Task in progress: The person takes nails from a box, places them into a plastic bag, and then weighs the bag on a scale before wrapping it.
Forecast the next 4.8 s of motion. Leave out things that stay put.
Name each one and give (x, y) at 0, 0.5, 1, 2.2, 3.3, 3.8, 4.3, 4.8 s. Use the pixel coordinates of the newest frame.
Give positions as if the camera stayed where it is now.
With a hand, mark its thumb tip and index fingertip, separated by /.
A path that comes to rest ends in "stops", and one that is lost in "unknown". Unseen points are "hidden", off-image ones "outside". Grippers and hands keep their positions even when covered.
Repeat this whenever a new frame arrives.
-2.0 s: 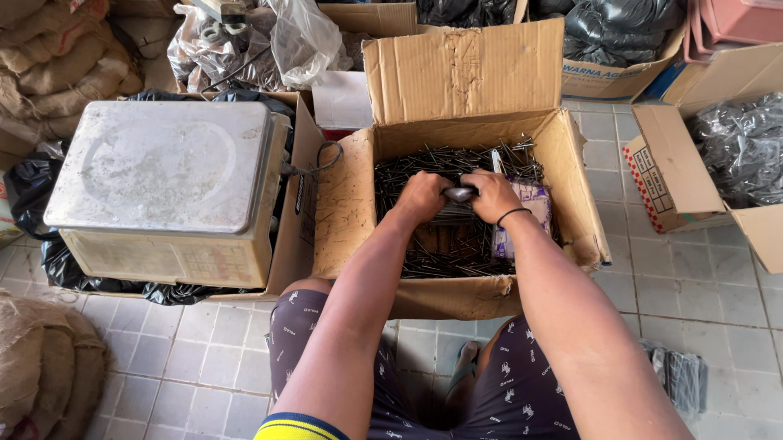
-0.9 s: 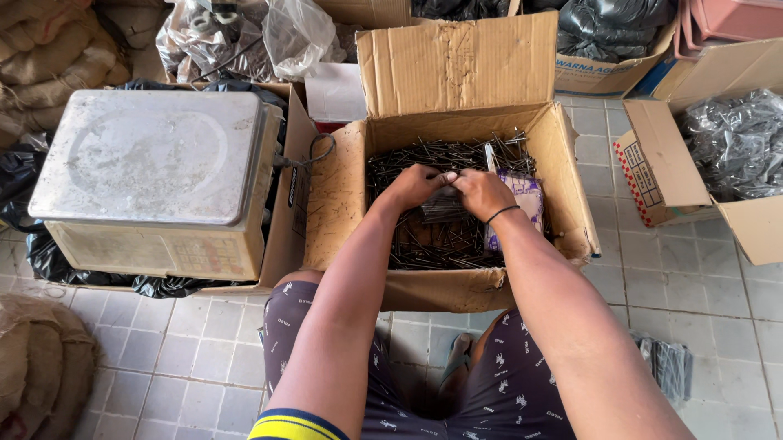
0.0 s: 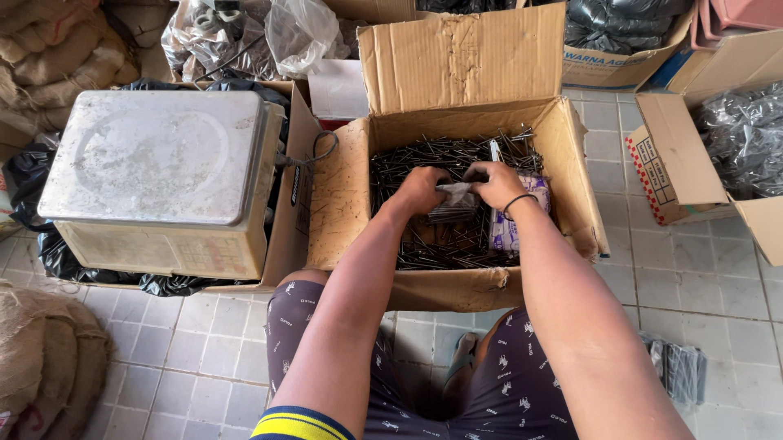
metal stapler with orange tip: (495, 152) (495, 152) (495, 152) (495, 152) (495, 152) (499, 148) (509, 144) (492, 166)
left hand: (448, 194)/(452, 181) (445, 193)/(451, 181) (439, 198)/(440, 202) (454, 201)/(453, 180) (455, 190)/(453, 191) (456, 193)/(452, 197) (459, 193)/(455, 193) (461, 190)/(460, 188)
right hand: (466, 184)/(463, 176) (466, 189)/(460, 184) (467, 193)/(457, 184) (463, 195)/(462, 181) (473, 185)/(463, 174) (486, 165)/(509, 151) (501, 153)/(502, 144) (483, 173)/(488, 162)

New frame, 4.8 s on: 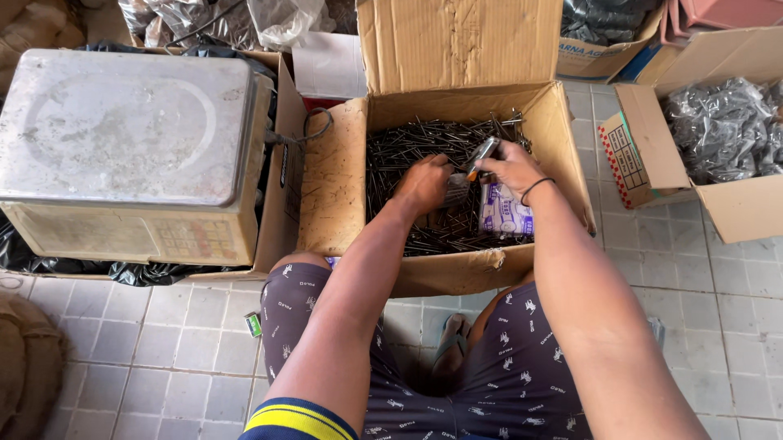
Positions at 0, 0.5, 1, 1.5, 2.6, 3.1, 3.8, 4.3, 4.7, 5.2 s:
clear plastic bag of nails: (454, 191) (455, 192) (455, 190) (452, 195) (448, 196) (448, 201) (446, 202) (449, 203) (441, 198) (442, 204)
metal stapler with orange tip: (482, 156) (474, 161) (468, 164) (463, 164) (463, 163) (460, 167) (454, 168) (451, 167) (456, 159) (441, 170)
left hand: (449, 181)/(448, 179) (445, 180)/(450, 173) (443, 182)/(447, 182) (443, 179)/(442, 184) (435, 189)/(433, 184) (436, 190)/(437, 186) (437, 191)/(436, 175) (443, 196)/(442, 170) (429, 196)/(422, 178) (425, 192)/(420, 190)
right hand: (473, 163)/(477, 153) (466, 173)/(467, 157) (462, 179)/(467, 163) (448, 188)/(458, 168) (446, 180)/(454, 167) (444, 185)/(451, 175) (443, 184)/(450, 174) (443, 181)/(449, 172) (445, 175)/(450, 167) (430, 189)/(436, 178)

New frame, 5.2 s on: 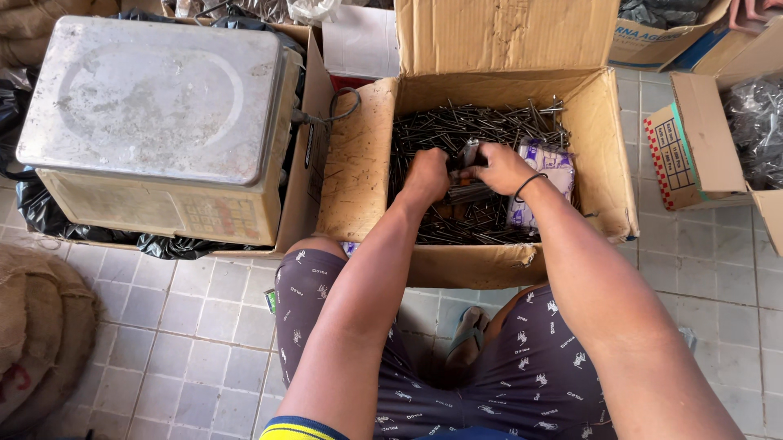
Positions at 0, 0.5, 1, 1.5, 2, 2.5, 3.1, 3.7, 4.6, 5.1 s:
clear plastic bag of nails: (466, 189) (465, 192) (461, 193) (461, 193) (463, 193) (472, 183) (478, 164) (496, 116) (467, 131) (676, 161)
metal stapler with orange tip: (469, 154) (468, 156) (459, 158) (456, 158) (457, 155) (511, 128) (510, 115) hidden hidden hidden
left hand: (450, 176)/(444, 174) (443, 176)/(443, 176) (437, 175)/(439, 175) (458, 181)/(450, 149) (458, 188)/(448, 157) (462, 212)/(459, 170) (482, 171)/(462, 147) (456, 100)/(454, 99) (404, 96)/(443, 91) (673, 157)/(662, 158)
right hand: (456, 173)/(462, 162) (453, 177)/(461, 165) (452, 176)/(455, 165) (451, 172)/(455, 164) (453, 169)/(456, 159) (498, 137)/(515, 137) (493, 112)/(505, 117) (476, 108)/(499, 84) (492, 110)/(493, 89) (648, 166)/(653, 151)

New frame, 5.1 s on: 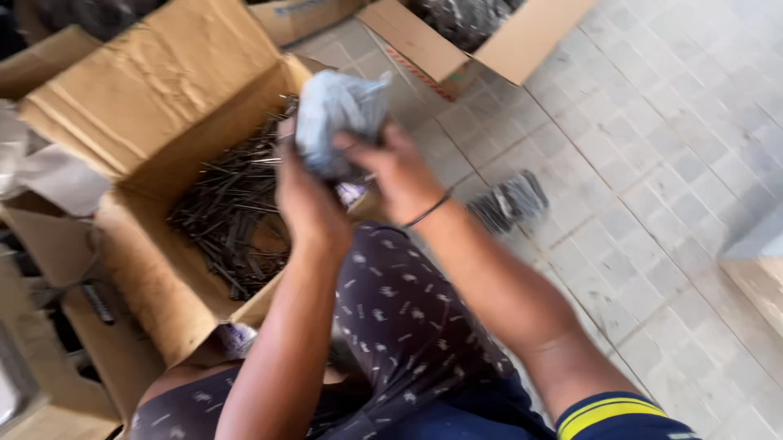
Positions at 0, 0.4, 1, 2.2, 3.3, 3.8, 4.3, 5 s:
clear plastic bag of nails: (339, 120) (511, 224) (464, 238) hidden hidden hidden hidden hidden
purple and white pack of plastic bags: (352, 192) (352, 192) (352, 192) (324, 172) stops
left hand: (323, 125)/(341, 118) (476, 171)/(481, 180) (473, 187)/(469, 188) (168, 191)/(175, 190) (196, 192)/(203, 188) (200, 193)/(206, 188) (196, 194)/(203, 190) (196, 194)/(208, 194)
right hand: (313, 143)/(327, 120) (490, 228)/(521, 208) (466, 245)/(475, 232) (311, 162)/(324, 148) (325, 152)/(333, 146) (322, 169)/(336, 149) (330, 159)/(338, 152) (322, 169)/(324, 161)

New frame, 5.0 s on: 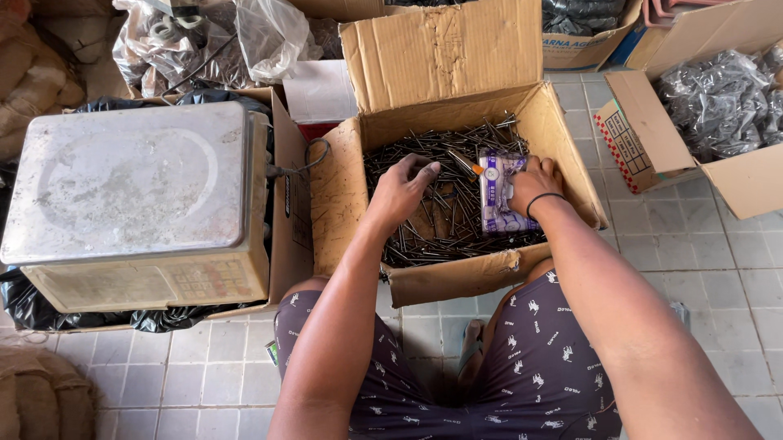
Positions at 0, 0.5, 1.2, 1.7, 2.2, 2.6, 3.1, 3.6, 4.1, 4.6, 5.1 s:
left hand: (438, 163)/(434, 167) (439, 171)/(434, 169) (452, 189)/(445, 184) (453, 195)/(447, 189) (456, 201)/(449, 194) (455, 203)/(448, 194) (453, 202)/(447, 194) (455, 204)/(447, 195) (455, 205)/(447, 196) (456, 208)/(450, 197) (457, 206)/(453, 193)
right hand: (510, 193)/(512, 187) (509, 195)/(516, 180) (510, 195)/(515, 169) (512, 195)/(517, 166) (515, 186)/(519, 170) (517, 181)/(516, 171) (517, 171)/(514, 167) (521, 169)/(522, 164) (538, 187)/(540, 187) (518, 193)/(520, 189) (514, 181)/(518, 177)

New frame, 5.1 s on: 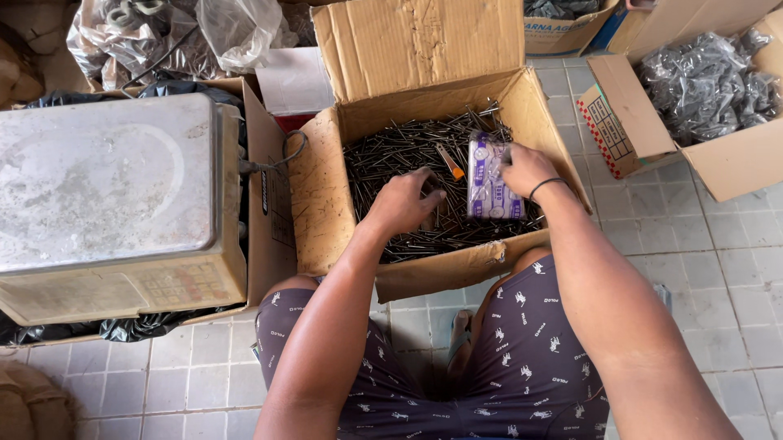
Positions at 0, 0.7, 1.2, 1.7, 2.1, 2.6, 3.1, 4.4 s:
purple and white pack of plastic bags: (495, 178) (448, 216) (449, 217) (445, 209) (439, 204) (421, 159) (480, 138) (502, 143)
empty clear plastic bag: hidden (448, 180) (462, 180) (436, 177) (532, 123) (518, 162) (523, 182) (395, 137)
left hand: (440, 196)/(436, 183) (460, 208)/(442, 164) (450, 213)/(442, 171) (453, 199)/(444, 162) (437, 193)/(434, 175) (426, 161)/(415, 146) (421, 154)/(410, 138) (397, 135)/(395, 138)
right hand: (498, 168)/(501, 163) (441, 151)/(443, 143) (472, 127)/(483, 119) (427, 178)/(432, 180) (557, 110)/(558, 116) (501, 148)/(512, 119) (499, 146)/(511, 135) (400, 145)/(408, 145)

